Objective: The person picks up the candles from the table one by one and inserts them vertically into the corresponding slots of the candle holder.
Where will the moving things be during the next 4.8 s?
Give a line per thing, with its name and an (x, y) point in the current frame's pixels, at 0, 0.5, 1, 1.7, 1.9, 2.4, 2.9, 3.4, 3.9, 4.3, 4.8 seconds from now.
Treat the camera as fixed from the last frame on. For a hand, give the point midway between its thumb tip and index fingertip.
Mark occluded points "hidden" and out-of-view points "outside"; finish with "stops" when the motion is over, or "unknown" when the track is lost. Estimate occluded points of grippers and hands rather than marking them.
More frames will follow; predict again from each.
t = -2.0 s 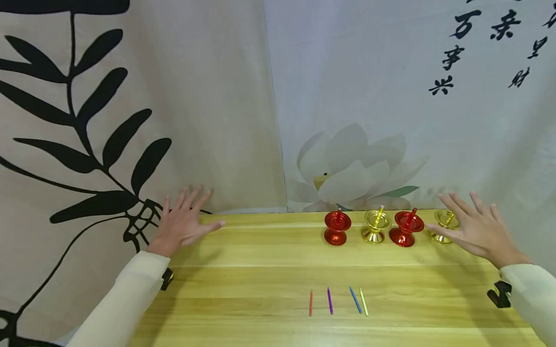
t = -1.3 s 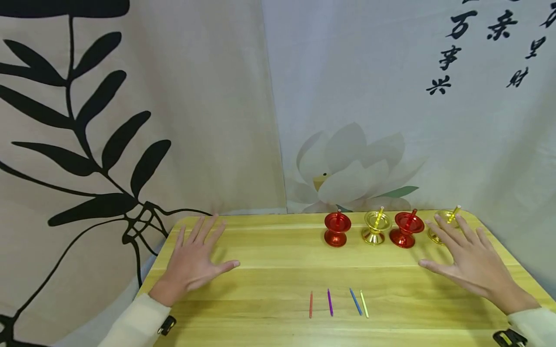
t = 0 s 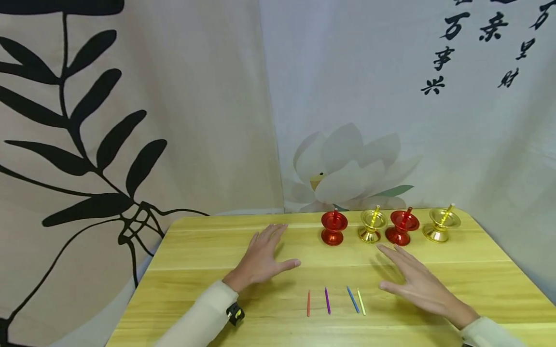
red candle holder: (334, 227) (334, 227) (334, 227) (333, 226) (333, 226) (332, 226) (324, 230) (312, 236) (299, 245) (290, 253) (279, 260)
thin red candle: (308, 304) (308, 304) (308, 304) (308, 301) (308, 301) (306, 297) (305, 302) (307, 297) (309, 290) (305, 287) (295, 276)
left hand: (288, 241) (310, 222) (326, 217) (331, 216) (331, 216) (331, 218) (323, 222) (311, 228) (298, 238) (289, 247) (278, 254)
right hand: (372, 262) (336, 270) (309, 289) (301, 301) (302, 302) (304, 303) (303, 308) (305, 304) (307, 297) (303, 293) (293, 283)

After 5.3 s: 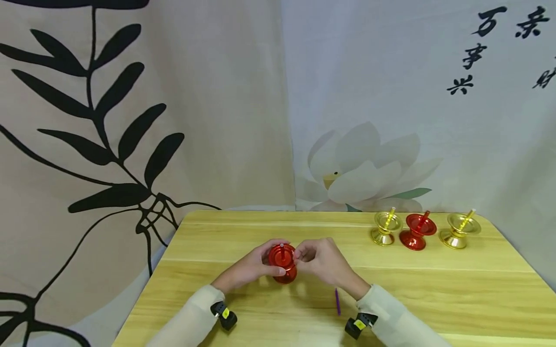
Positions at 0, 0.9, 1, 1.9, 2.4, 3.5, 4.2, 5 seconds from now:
thin red candle: (295, 256) (277, 243) (277, 243) (276, 244) (275, 244) (270, 239) stops
thin purple candle: (337, 302) (337, 302) (337, 302) (337, 302) (337, 302) (337, 302) (338, 295) (345, 315)
left hand: (282, 255) (276, 255) (276, 255) (276, 255) (276, 256) (264, 273) (332, 275) (372, 219)
right hand: (289, 262) (270, 240) (270, 240) (269, 241) (269, 243) (332, 293) (330, 300) (342, 318)

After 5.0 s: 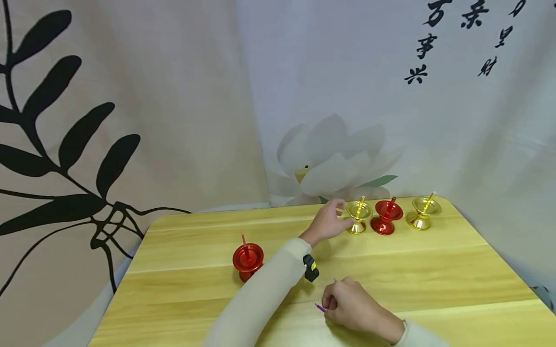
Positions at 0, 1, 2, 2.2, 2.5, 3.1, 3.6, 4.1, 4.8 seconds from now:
gold candle holder: (358, 216) (350, 219) (319, 232) (312, 236) (305, 242) (293, 248) (286, 252) stops
thin purple candle: (321, 308) (328, 316) (333, 266) (327, 257) (319, 243) (302, 225) (288, 226) stops
left hand: (345, 211) (349, 211) (317, 225) (310, 230) (303, 236) (291, 243) (284, 244) stops
right hand: (321, 312) (329, 319) (329, 271) (322, 262) (313, 248) (294, 228) (281, 227) stops

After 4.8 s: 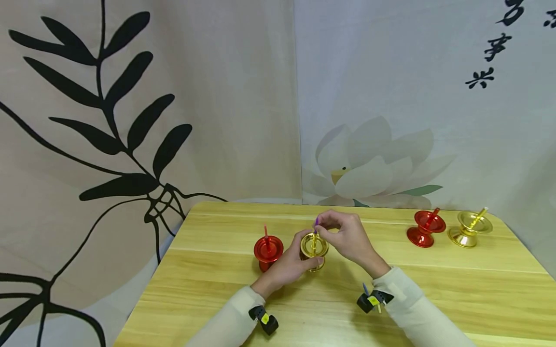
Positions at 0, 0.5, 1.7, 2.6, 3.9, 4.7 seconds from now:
red candle holder: (426, 227) (426, 227) (426, 227) (427, 228) (424, 229) (409, 235)
thin blue candle: (366, 289) (366, 289) (366, 289) (370, 293) (366, 292) (376, 257)
left hand: (313, 243) (312, 243) (342, 296) (360, 295) (354, 289) (367, 260)
right hand: (311, 227) (310, 229) (430, 224) (423, 218) (421, 222) (406, 228)

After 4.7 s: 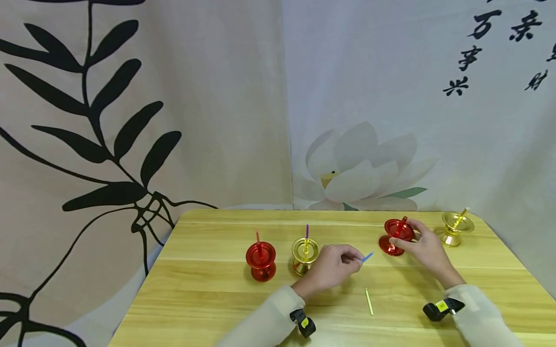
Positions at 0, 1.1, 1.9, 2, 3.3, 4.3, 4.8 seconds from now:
red candle holder: (396, 236) (366, 248) (351, 257) (351, 257) (352, 257) (348, 256) (348, 256)
thin blue candle: (366, 258) (355, 225) (356, 227) (356, 227) (355, 233) stops
left hand: (357, 261) (353, 229) (353, 229) (352, 228) (349, 236) (361, 304) (368, 301)
right hand: (393, 230) (359, 242) (343, 249) (343, 249) (341, 249) (395, 244) (447, 242)

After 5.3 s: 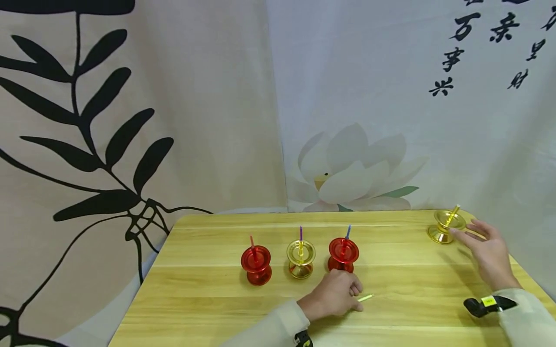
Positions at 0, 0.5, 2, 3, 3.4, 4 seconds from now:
gold candle holder: (446, 226) (445, 226) (435, 234) (422, 244) (414, 247) (403, 250)
thin yellow candle: (364, 298) (363, 299) (365, 300) (370, 302) (370, 295) (380, 280)
left hand: (357, 300) (356, 302) (357, 302) (358, 302) (357, 296) (369, 282)
right hand: (453, 223) (450, 218) (432, 228) (417, 238) (412, 240) (401, 243)

